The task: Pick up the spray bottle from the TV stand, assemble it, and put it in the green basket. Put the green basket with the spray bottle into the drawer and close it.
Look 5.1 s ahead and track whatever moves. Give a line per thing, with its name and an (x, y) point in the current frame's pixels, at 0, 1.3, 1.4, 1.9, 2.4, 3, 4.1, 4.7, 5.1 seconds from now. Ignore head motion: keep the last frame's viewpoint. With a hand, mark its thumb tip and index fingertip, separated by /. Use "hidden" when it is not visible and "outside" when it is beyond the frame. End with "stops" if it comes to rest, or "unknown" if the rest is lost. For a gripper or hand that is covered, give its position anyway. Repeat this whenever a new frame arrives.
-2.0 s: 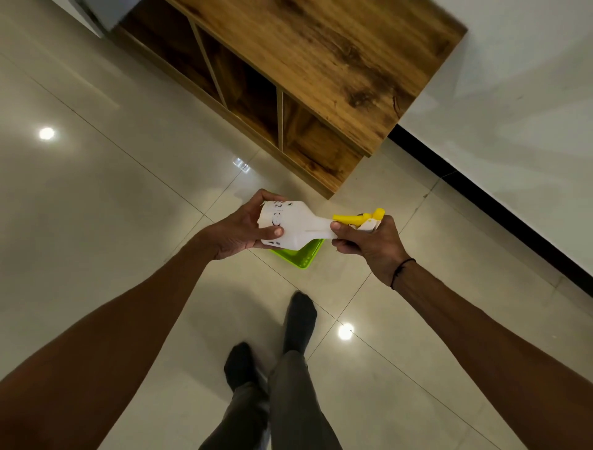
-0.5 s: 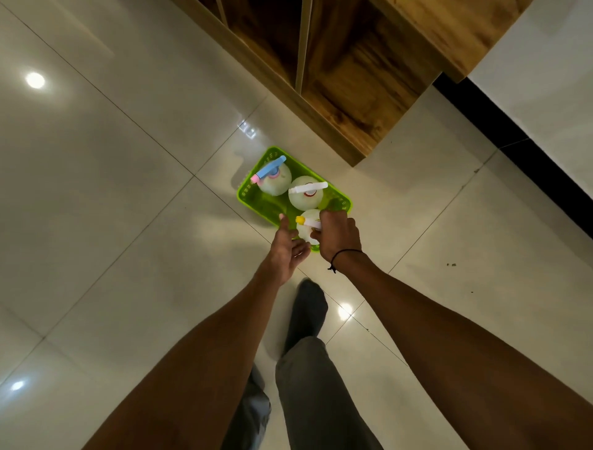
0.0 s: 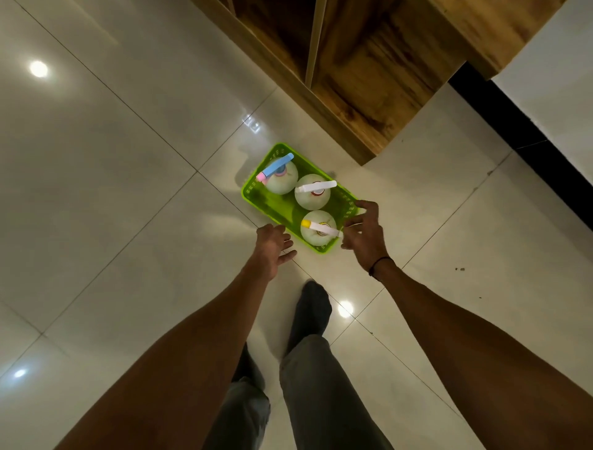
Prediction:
white spray bottle with yellow nozzle: (318, 228) (157, 59) (138, 41) (108, 11) (114, 21) outside stops
green plastic basket: (300, 198) (140, 24) (122, 8) outside outside outside stops
left hand: (276, 229)/(284, 229) (105, 51)/(105, 54) (87, 33)/(89, 36) (64, 2)/(67, 8) (73, 10)/(74, 11) outside outside outside outside
right hand: (344, 232)/(355, 208) (178, 66)/(193, 54) (159, 45)/(173, 36) (129, 19)/(135, 13) (135, 27)/(148, 30) outside outside outside outside

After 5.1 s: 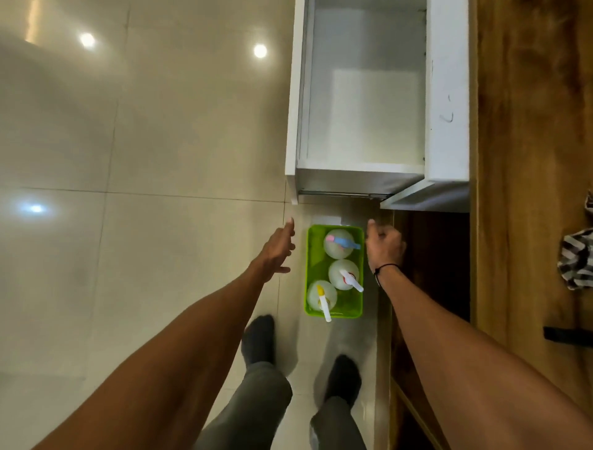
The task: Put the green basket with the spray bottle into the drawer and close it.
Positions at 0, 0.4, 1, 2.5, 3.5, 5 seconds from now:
white spray bottle with yellow nozzle: (322, 296) (323, 299) (333, 347) (353, 53) (341, 113) (362, 61)
green plastic basket: (335, 272) (335, 274) (352, 297) (376, 18) (356, 88) (383, 48)
white drawer: (359, 93) (359, 93) (359, 93) (359, 93) (359, 93) (359, 66)
left hand: (289, 218)/(295, 236) (307, 251)/(312, 262) (315, 260)/(314, 277) outside/(354, 15) (322, 48)/(344, 79) (311, 36)/(310, 45)
right hand: (372, 220)/(368, 237) (370, 249)/(353, 260) (399, 253)/(372, 271) outside/(405, 20) (397, 47)/(377, 88) (334, 104)/(321, 82)

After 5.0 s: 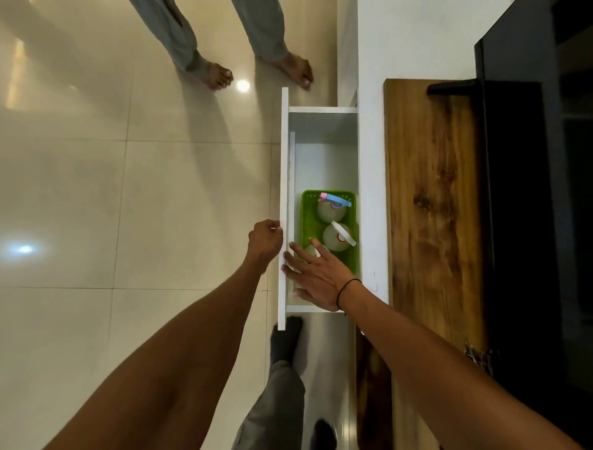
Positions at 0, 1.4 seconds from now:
white drawer: (319, 206) (350, 211)
left hand: (277, 230)/(278, 224) (364, 241)/(358, 234)
right hand: (294, 289)/(285, 264) (356, 290)/(355, 263)

